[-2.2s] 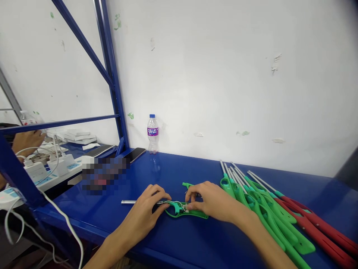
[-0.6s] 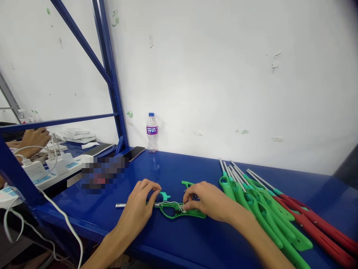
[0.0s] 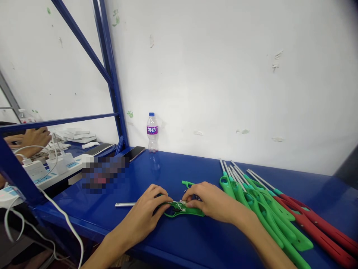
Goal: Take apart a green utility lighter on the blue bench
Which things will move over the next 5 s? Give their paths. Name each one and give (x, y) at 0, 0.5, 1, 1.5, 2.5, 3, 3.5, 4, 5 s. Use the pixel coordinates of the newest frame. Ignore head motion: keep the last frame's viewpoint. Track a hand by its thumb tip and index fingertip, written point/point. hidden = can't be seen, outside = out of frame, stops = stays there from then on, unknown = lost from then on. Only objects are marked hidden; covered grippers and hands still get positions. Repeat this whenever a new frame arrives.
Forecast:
green lighter casing half with inner ribs: (182, 211) (181, 207) (179, 210) (179, 215) (178, 216) (178, 213) (179, 214) (179, 213) (175, 213)
clear fuel tank: (186, 204) (185, 199) (186, 199) (186, 202) (184, 201) (183, 198) (184, 198) (183, 197) (189, 202)
left hand: (169, 204)/(176, 203) (167, 201)/(174, 202) (169, 201)/(177, 198) (168, 202)/(174, 206) (160, 204)/(176, 206) (168, 202)/(176, 195) (168, 201)/(173, 204) (167, 201)/(175, 201) (162, 204)/(167, 207)
right hand: (187, 205)/(183, 205) (185, 198)/(181, 200) (181, 202)/(177, 199) (179, 208)/(175, 202) (180, 206)/(169, 202) (180, 202)/(173, 193) (177, 201)/(172, 200) (177, 201)/(173, 198) (178, 222)/(180, 211)

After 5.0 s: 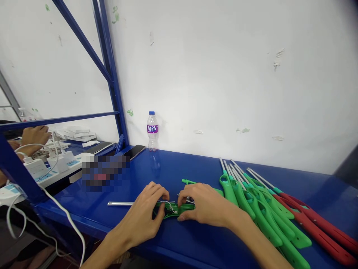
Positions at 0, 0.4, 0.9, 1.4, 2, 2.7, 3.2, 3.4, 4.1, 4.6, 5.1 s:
green lighter casing half with inner ribs: (176, 211) (174, 204) (174, 199) (177, 199) (177, 199) (176, 193) (175, 192) (175, 189) (180, 185) (184, 184) (185, 185)
metal nozzle tube with wires: (129, 203) (130, 200) (131, 198) (131, 197) (132, 198) (132, 198) (131, 200) (131, 200) (142, 188) (153, 185) (152, 186)
left hand: (163, 202)/(168, 205) (164, 195)/(169, 200) (165, 195)/(170, 196) (163, 194)/(171, 192) (164, 194)/(172, 191) (168, 199)/(174, 186) (170, 200)/(174, 187) (168, 201)/(173, 185) (158, 189)/(162, 180) (159, 185)/(163, 179) (160, 185)/(162, 184)
right hand: (179, 220)/(180, 209) (180, 204)/(178, 206) (181, 194)/(179, 199) (181, 187)/(182, 198) (181, 187)/(183, 198) (179, 186)/(180, 190) (178, 187)/(178, 191) (178, 185)/(179, 189) (181, 177)/(198, 199) (185, 171)/(205, 192) (185, 171)/(200, 194)

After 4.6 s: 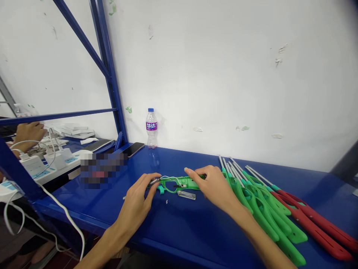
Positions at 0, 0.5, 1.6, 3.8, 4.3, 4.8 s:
green lighter casing half with inner ribs: (183, 182) (184, 182) (200, 157) hidden (226, 164) (227, 162)
green lighter casing cover half: (189, 188) (189, 188) (189, 188) (189, 188) (193, 163) (187, 157)
metal nozzle tube with wires: (152, 182) (151, 183) (161, 145) (164, 149) stops
left hand: (159, 182)/(162, 176) (159, 182)/(161, 181) (168, 146)/(166, 144) (184, 157)/(181, 161) (197, 185)/(198, 176) (184, 168)/(185, 168)
right hand: (185, 168)/(204, 189) (185, 168)/(199, 191) (208, 151)/(210, 169) unknown

